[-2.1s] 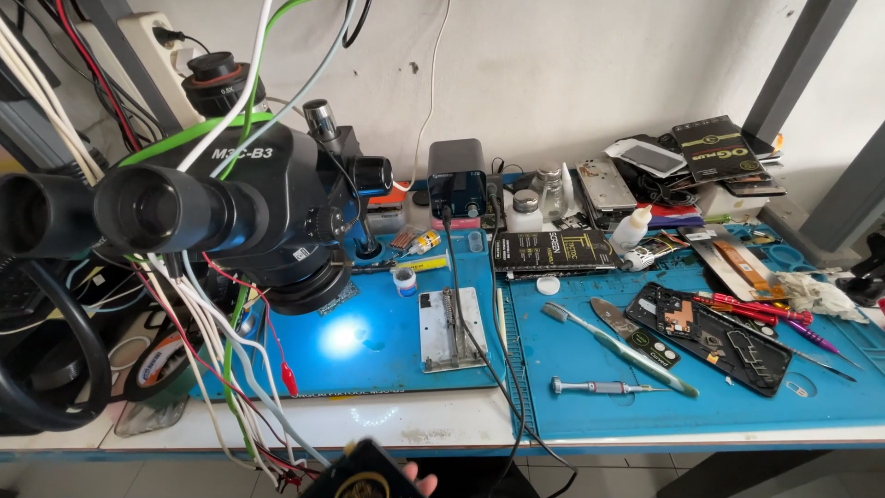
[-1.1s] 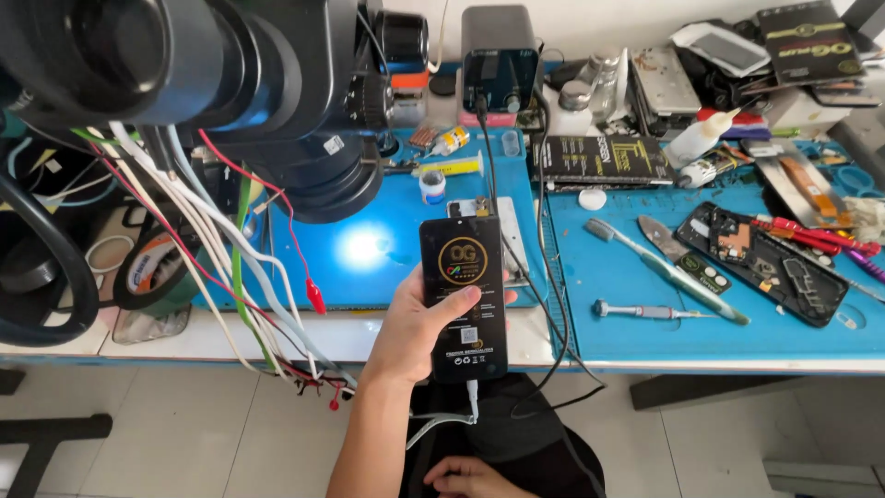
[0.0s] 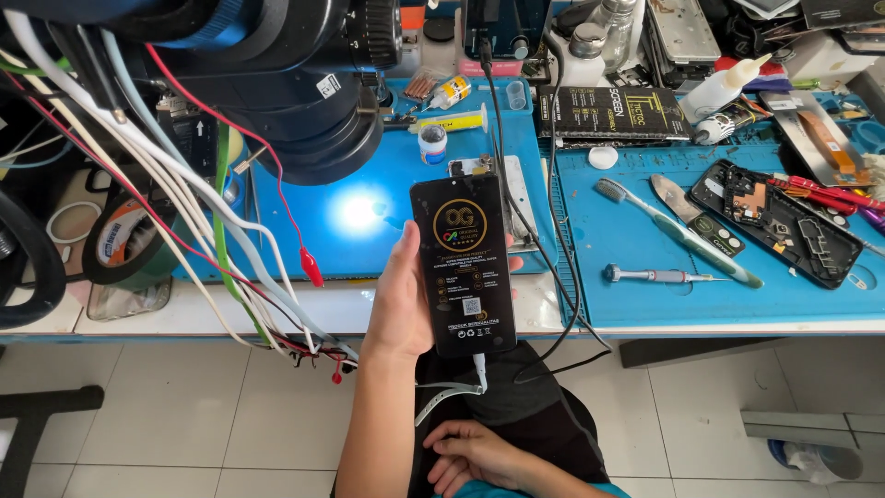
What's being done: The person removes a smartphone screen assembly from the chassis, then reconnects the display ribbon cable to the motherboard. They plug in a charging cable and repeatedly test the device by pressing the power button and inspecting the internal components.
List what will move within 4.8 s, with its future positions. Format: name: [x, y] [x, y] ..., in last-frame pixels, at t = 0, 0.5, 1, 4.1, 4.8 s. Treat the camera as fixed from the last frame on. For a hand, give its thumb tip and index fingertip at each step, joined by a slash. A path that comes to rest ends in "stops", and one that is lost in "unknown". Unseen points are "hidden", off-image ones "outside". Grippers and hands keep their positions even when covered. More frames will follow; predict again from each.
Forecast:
light grey charging cable: [449, 391] [450, 392] [450, 392] [447, 384] [473, 386]
left hand: [413, 224]/[486, 210] [415, 225]/[486, 211] [414, 226]/[489, 213] [455, 236]/[476, 214] [456, 244]/[482, 217]

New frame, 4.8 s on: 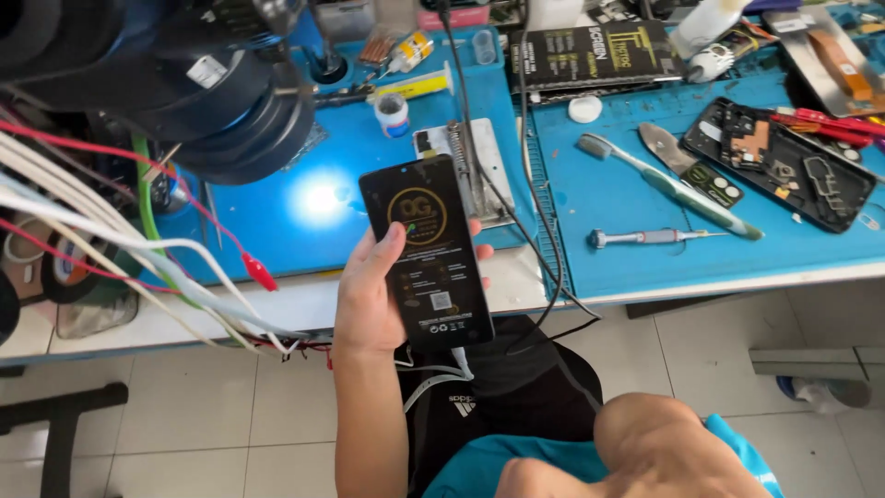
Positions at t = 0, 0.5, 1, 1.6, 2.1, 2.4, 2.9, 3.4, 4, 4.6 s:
opened black smartphone: [426, 255] [426, 247] [415, 269] [438, 350] [390, 353] [397, 380] [451, 406] [457, 399] [450, 396] [450, 410]
light grey charging cable: [436, 373] [438, 367] [424, 377] [301, 321] [289, 302] [300, 305] [325, 324] [342, 323] stops
left hand: [404, 227]/[434, 194] [400, 219]/[439, 189] [384, 237]/[436, 207] [401, 337]/[366, 255] [367, 382]/[387, 287] [378, 370]/[389, 289] [446, 390]/[444, 336] [447, 376]/[454, 342] [443, 397]/[429, 333] [438, 401]/[432, 342]

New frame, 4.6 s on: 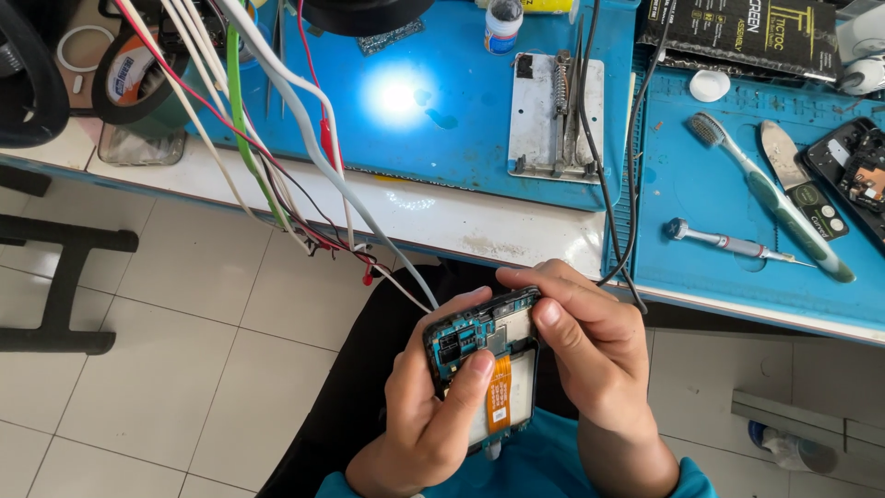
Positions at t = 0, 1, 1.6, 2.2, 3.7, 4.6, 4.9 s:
opened black smartphone: [487, 369] [497, 377] [500, 374] [502, 370] [576, 300] stops
light grey charging cable: [400, 255] [403, 260] [404, 260] [404, 260] [489, 370] stops
left hand: [481, 358]/[485, 296] [491, 361]/[497, 302] [495, 356]/[500, 299] [499, 348]/[507, 294] [393, 307]/[467, 199] [412, 320]/[475, 229] [414, 323]/[477, 231]
right hand: [543, 304]/[508, 273] [541, 322]/[525, 297] [544, 314]/[523, 291] [540, 310]/[529, 294] [636, 334]/[536, 244] [644, 320]/[530, 252] [645, 316]/[527, 246]

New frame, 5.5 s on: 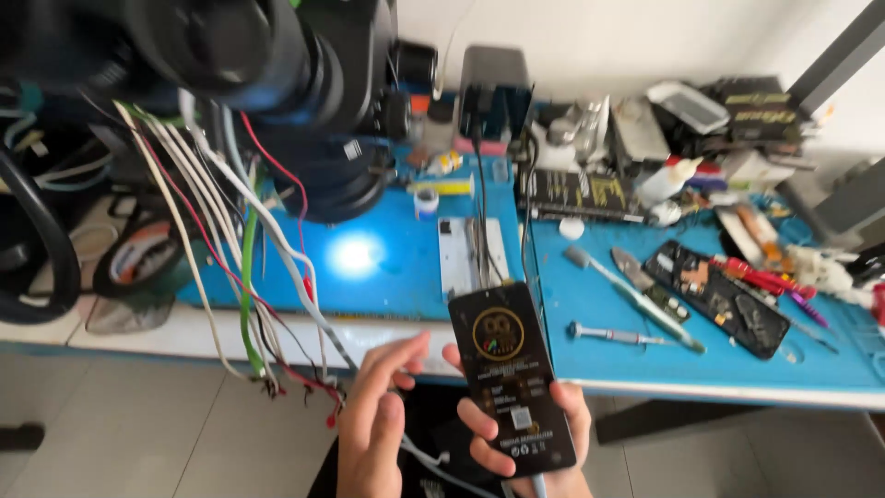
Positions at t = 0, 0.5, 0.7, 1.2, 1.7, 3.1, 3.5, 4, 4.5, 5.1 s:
opened black smartphone: [512, 379] [505, 342] [509, 320] [480, 276] [489, 333] outside outside outside outside [440, 477]
light grey charging cable: [436, 469] [341, 360] [329, 340] [287, 305] [380, 443] [368, 405] [372, 420] [370, 423] [370, 424] [363, 384]
left hand: [392, 384]/[429, 336] [417, 358]/[438, 308] [425, 341]/[448, 288] [427, 305]/[454, 261] [387, 408]/[411, 341] [454, 467]/outside [457, 478]/outside [461, 483]/outside [458, 490]/outside [410, 450]/[415, 462]
right hand: [556, 381]/[467, 337] [545, 347]/[453, 320] [554, 319]/[456, 284] [429, 317]/[473, 260] [538, 350]/[457, 287] [502, 453]/[490, 433] [500, 456]/[498, 450] [499, 463]/[502, 461] [502, 462]/[501, 458] outside/[475, 448]

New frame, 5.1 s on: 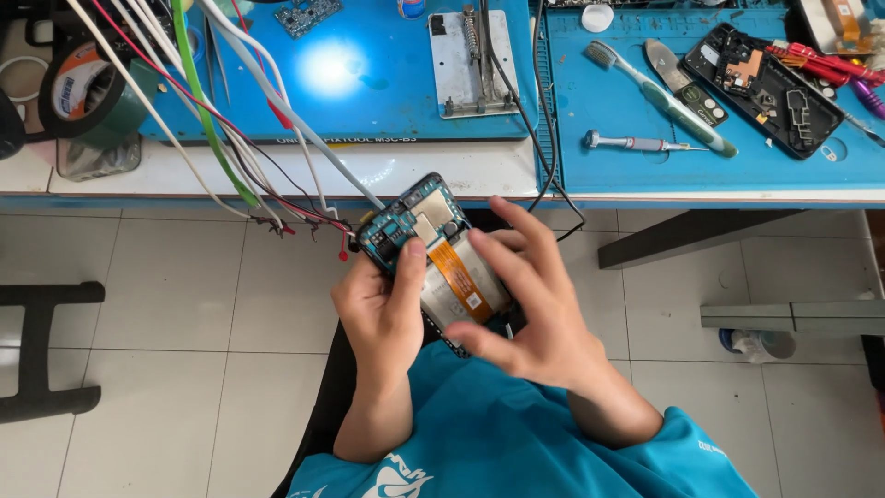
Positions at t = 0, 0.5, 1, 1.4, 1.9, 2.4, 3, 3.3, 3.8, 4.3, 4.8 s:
opened black smartphone: [441, 264] [453, 266] [526, 238] [533, 233] [524, 246] [447, 267] [435, 270] [399, 254] [390, 249] stops
light grey charging cable: [353, 181] [366, 203] [456, 328] [463, 330] [463, 317] [375, 200] [356, 188] [329, 153] stops
left hand: [411, 245]/[418, 257] [456, 262]/[449, 257] [387, 269]/[424, 230] [404, 265]/[431, 236] [430, 261]/[443, 232] [440, 262]/[452, 257] [422, 252]/[432, 269] [374, 222]/[384, 242] [354, 227]/[362, 236] [347, 231]/[351, 235] [349, 231]/[349, 235]
right hand: [452, 329]/[474, 233] [440, 337]/[460, 231] [592, 268]/[482, 234] [599, 254]/[491, 209] [575, 288]/[487, 232] [432, 323]/[449, 239] [455, 361]/[491, 237] [511, 309]/[512, 280] [486, 309]/[494, 297] stops

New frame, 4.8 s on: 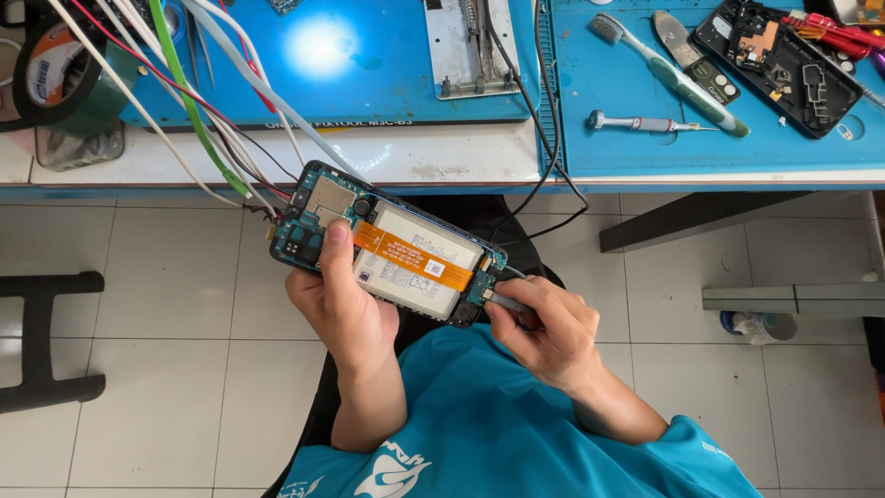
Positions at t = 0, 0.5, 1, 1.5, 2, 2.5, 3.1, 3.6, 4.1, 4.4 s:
opened black smartphone: [387, 245] [385, 246] [391, 248] [425, 261] [446, 274] [449, 266] [429, 272] [430, 282] [428, 293] [461, 293]
light grey charging cable: [321, 142] [318, 142] [317, 140] [342, 163] [340, 169] [343, 170] [341, 181] [329, 198] [305, 221] [300, 236]
left hand: [346, 225]/[346, 228] [343, 226]/[341, 235] [357, 232]/[347, 243] [405, 249]/[419, 259] [433, 253]/[444, 264] [441, 248]/[457, 266] [421, 274]/[417, 275] [403, 304]/[431, 282] [396, 347]/[441, 258] [416, 331]/[458, 268]
right hand: [489, 302]/[494, 288] [489, 306]/[491, 293] [491, 313]/[497, 300] [451, 368]/[495, 253] [442, 334]/[440, 263] [442, 321]/[453, 246] [418, 330]/[416, 274] [428, 320]/[422, 267] [416, 339]/[426, 262] [459, 353]/[458, 252]

